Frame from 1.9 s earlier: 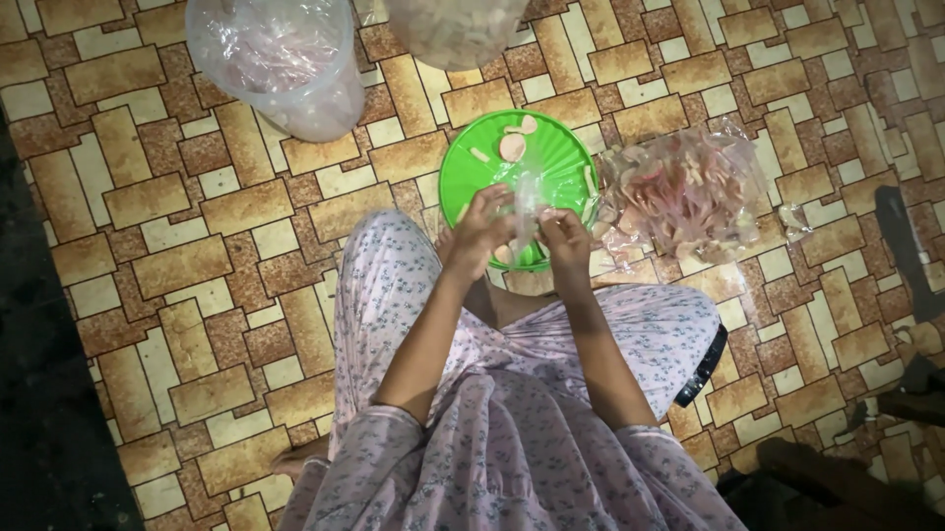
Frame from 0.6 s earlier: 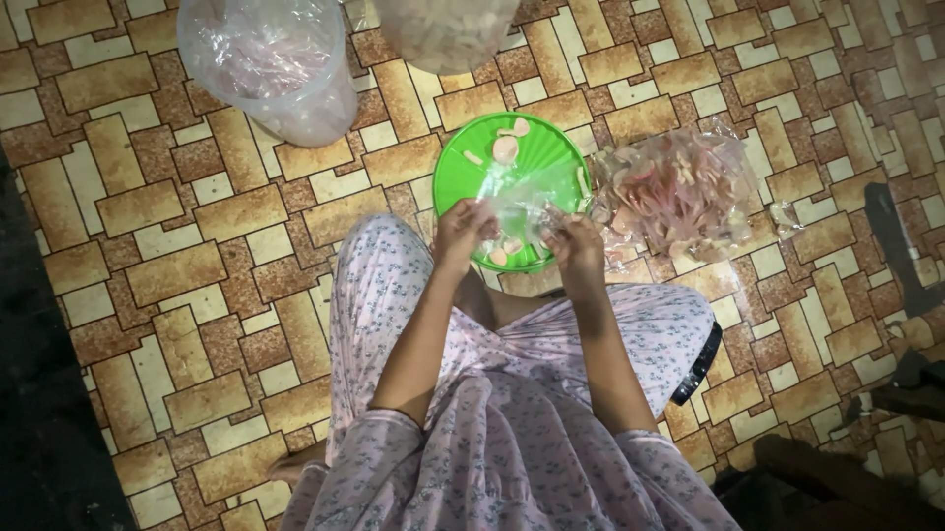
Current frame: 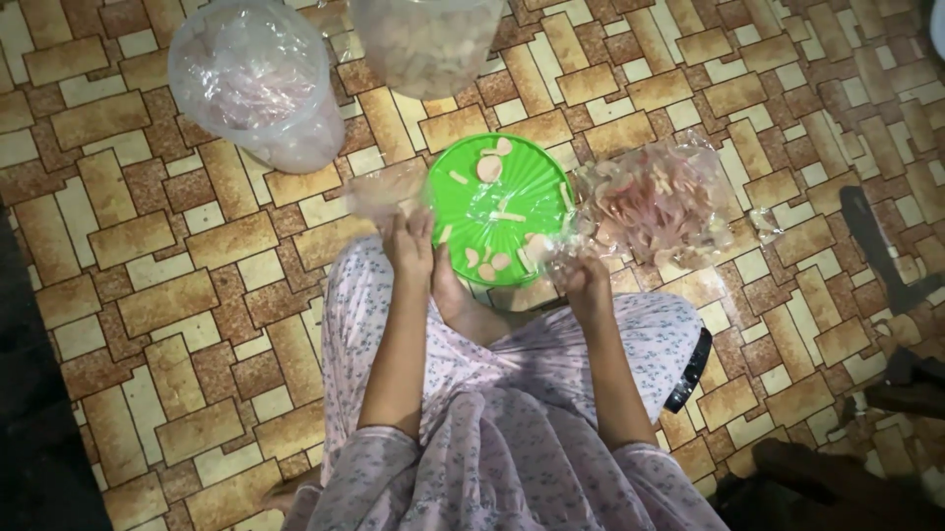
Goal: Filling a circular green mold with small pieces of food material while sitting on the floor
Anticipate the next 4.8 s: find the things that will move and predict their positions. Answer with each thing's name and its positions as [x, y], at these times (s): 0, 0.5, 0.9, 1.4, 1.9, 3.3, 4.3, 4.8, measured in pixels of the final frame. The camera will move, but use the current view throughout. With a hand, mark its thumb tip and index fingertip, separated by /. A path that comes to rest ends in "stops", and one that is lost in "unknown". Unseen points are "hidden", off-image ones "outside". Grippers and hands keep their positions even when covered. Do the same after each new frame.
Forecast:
small clear plastic bag: [552, 254] [553, 286] [541, 287] [531, 280] [528, 270] [525, 271] [535, 286] [534, 286]
left hand: [400, 209]/[395, 214] [426, 228]/[385, 219] [475, 231]/[466, 204] [538, 288]/[543, 266] [523, 260]/[521, 238] [532, 261]/[526, 217] [542, 288]/[543, 278] [542, 288]/[541, 282]
right hand: [579, 255]/[581, 263] [561, 270]/[566, 272] [558, 267]/[556, 265] [539, 277]/[539, 270] stops

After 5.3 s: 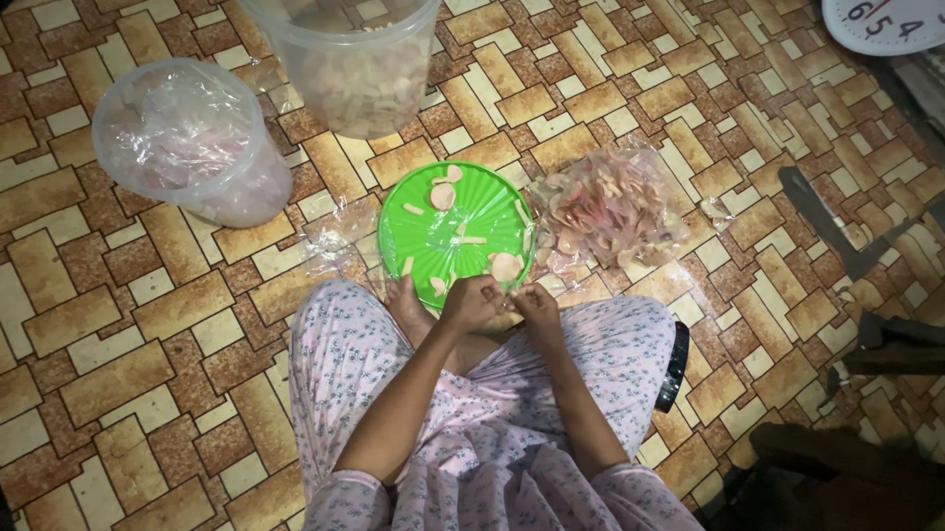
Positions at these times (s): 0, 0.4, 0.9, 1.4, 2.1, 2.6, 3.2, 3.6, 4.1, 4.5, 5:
small clear plastic bag: [503, 304] [500, 302] [500, 302] [497, 297] [497, 307] [496, 305] [482, 279] [439, 231] [443, 235] [449, 237] [485, 283]
pale snack stick: [470, 240] [470, 240] [470, 240] [470, 240] [470, 240] [470, 240] [470, 240] [470, 240] [466, 239] [465, 245] [497, 281]
left hand: [504, 301]/[500, 298] [501, 295]/[492, 294] [498, 286]/[496, 281] [489, 290]/[498, 281] [500, 309]/[504, 290] [499, 299]/[500, 289] [471, 270]/[473, 263] [436, 245]/[431, 234] [437, 241]/[433, 232] [442, 242]/[437, 234] [477, 276]/[480, 272]
right hand: [510, 294]/[515, 293] [505, 297]/[508, 295] [508, 298]/[508, 290] [511, 299]/[510, 290] [503, 303]/[500, 294] [501, 302]/[500, 291] [509, 294]/[509, 283] [520, 276]/[517, 266] [476, 251]/[476, 238] [471, 251]/[470, 242] [504, 292]/[506, 279]

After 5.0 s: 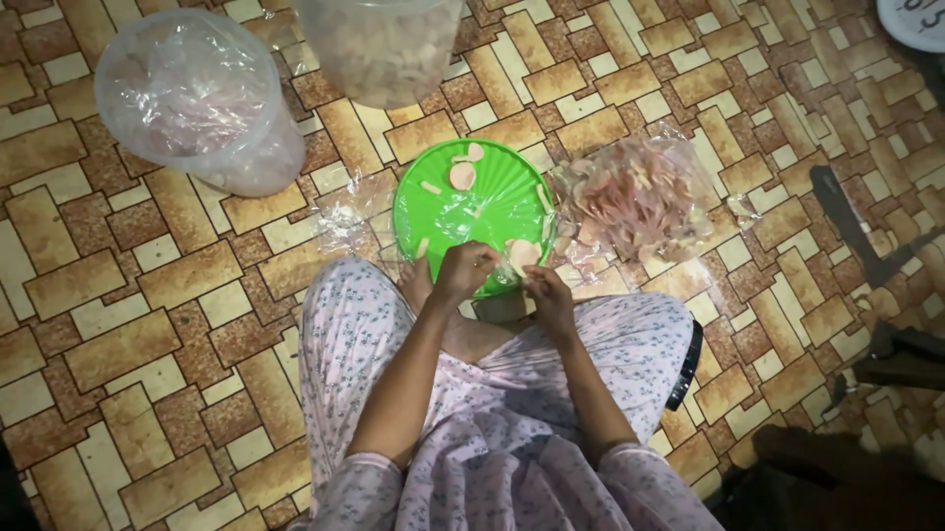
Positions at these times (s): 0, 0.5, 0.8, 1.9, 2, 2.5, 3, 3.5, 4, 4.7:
small clear plastic bag: [503, 270] [509, 276] [509, 278] [519, 280] [519, 280] [477, 225] [473, 221] [475, 212] [479, 219] [486, 238]
pale snack stick: [517, 268] [518, 274] [512, 279] [502, 276] [503, 277] [454, 243] [445, 240] [449, 234] [450, 233] [466, 244]
pale snack stick: [543, 198] [543, 198] [543, 198] [543, 198] [543, 198] [543, 198] [543, 198] [538, 197] [533, 196] [542, 232]
left hand: [496, 263]/[500, 258] [502, 272]/[507, 266] [504, 279]/[508, 268] [512, 282]/[518, 271] [514, 282]/[519, 272] [470, 239]/[470, 222] [466, 236]/[462, 220] [467, 228]/[467, 215] [470, 229]/[470, 216] [481, 240]/[486, 227]
right hand: [522, 280]/[525, 266] [522, 281]/[523, 269] [518, 286]/[519, 273] [533, 272]/[535, 270] [534, 272]/[537, 271] [529, 277]/[534, 271] [553, 226]/[555, 221] [537, 197]/[541, 193] [537, 213]/[542, 197] [538, 241]/[548, 234]

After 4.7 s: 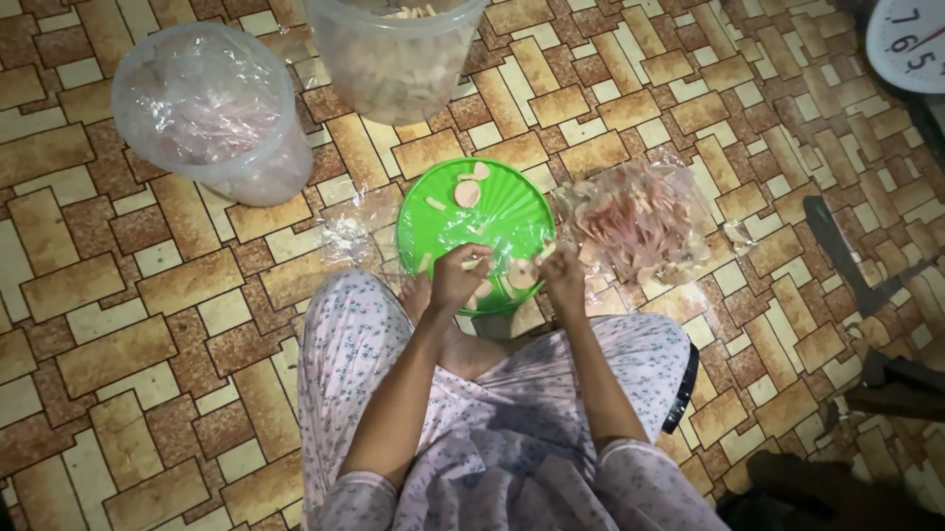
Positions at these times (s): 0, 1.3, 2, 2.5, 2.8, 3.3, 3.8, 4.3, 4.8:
small clear plastic bag: [490, 258] [512, 298] [514, 296] [513, 301] [513, 302] [516, 308] [514, 303] stops
pale snack stick: [471, 264] [495, 293] stops
pale snack stick: [545, 254] [528, 297] [528, 294] [526, 298] [525, 299] [521, 301] stops
left hand: [485, 260]/[491, 247] [510, 302]/[517, 288] [511, 300]/[523, 287] [509, 305]/[520, 292] [504, 304]/[517, 291] [513, 318]/[521, 299] [512, 313]/[520, 292] [511, 302]/[516, 287] [510, 303]/[516, 288]
right hand: [541, 262]/[551, 255] [533, 296]/[525, 287] [533, 296]/[526, 285] [533, 303]/[526, 287] [535, 300]/[526, 287] [533, 300]/[525, 284] [525, 297]/[524, 285] [518, 301]/[520, 292] [520, 306]/[521, 294]

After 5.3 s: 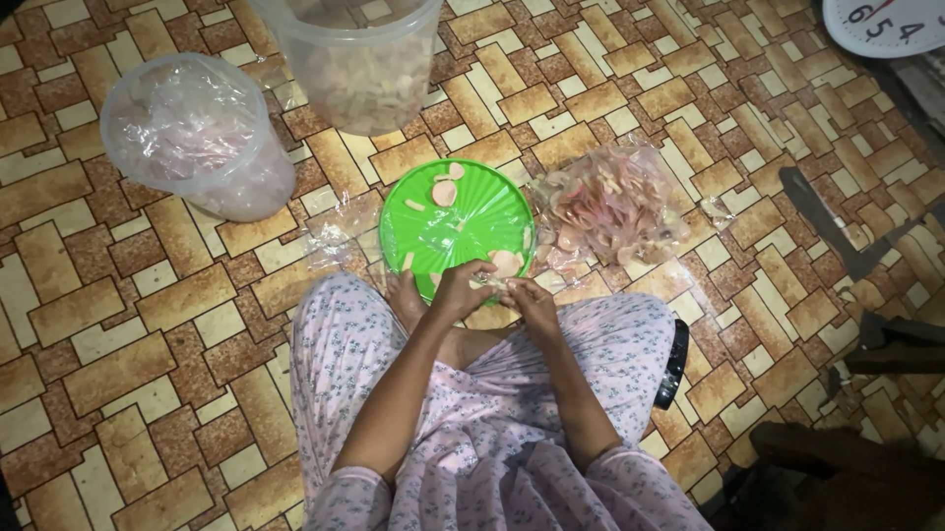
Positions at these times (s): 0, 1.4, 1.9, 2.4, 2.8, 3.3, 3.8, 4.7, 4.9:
pale snack stick: [492, 286] hidden hidden [493, 281] [492, 282] [489, 283] [487, 280] [483, 279] [476, 270]

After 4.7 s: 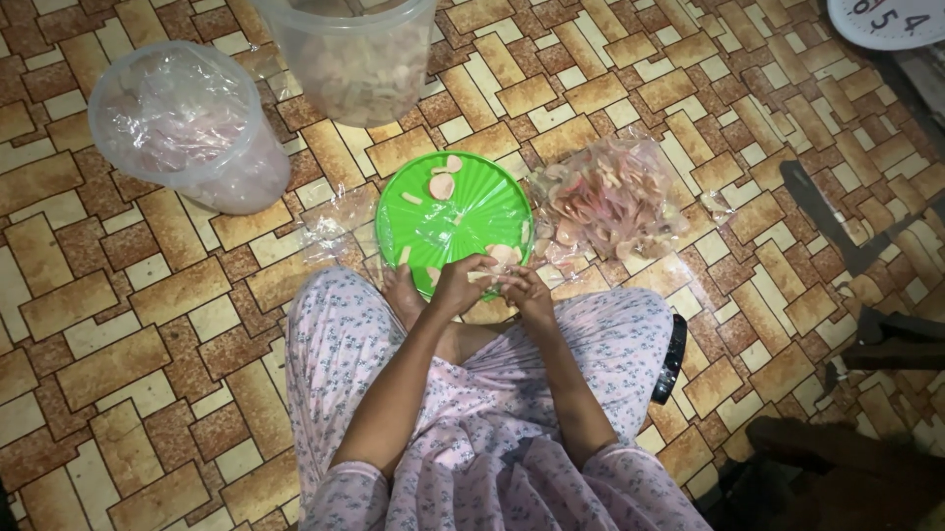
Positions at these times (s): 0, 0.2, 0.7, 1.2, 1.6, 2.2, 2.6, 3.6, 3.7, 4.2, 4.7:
small clear plastic bag: [495, 276] [491, 270] [450, 233] [445, 233] [455, 247] [471, 261] [480, 270] [489, 276] stops
pale snack stick: [477, 274] [470, 266] [430, 248] [423, 247] [438, 251] [453, 260] [462, 268] [473, 276] [474, 272] hidden hidden
pale snack stick: [481, 274] [474, 266] [434, 246] [427, 245] [442, 250] [457, 260] [466, 268] hidden hidden hidden hidden
left hand: [493, 280]/[498, 260] [487, 272]/[492, 254] [447, 244]/[443, 226] [442, 239]/[437, 225] [456, 252]/[455, 236] [467, 266]/[473, 245] [473, 277]/[482, 254] [487, 282]/[490, 264] stops

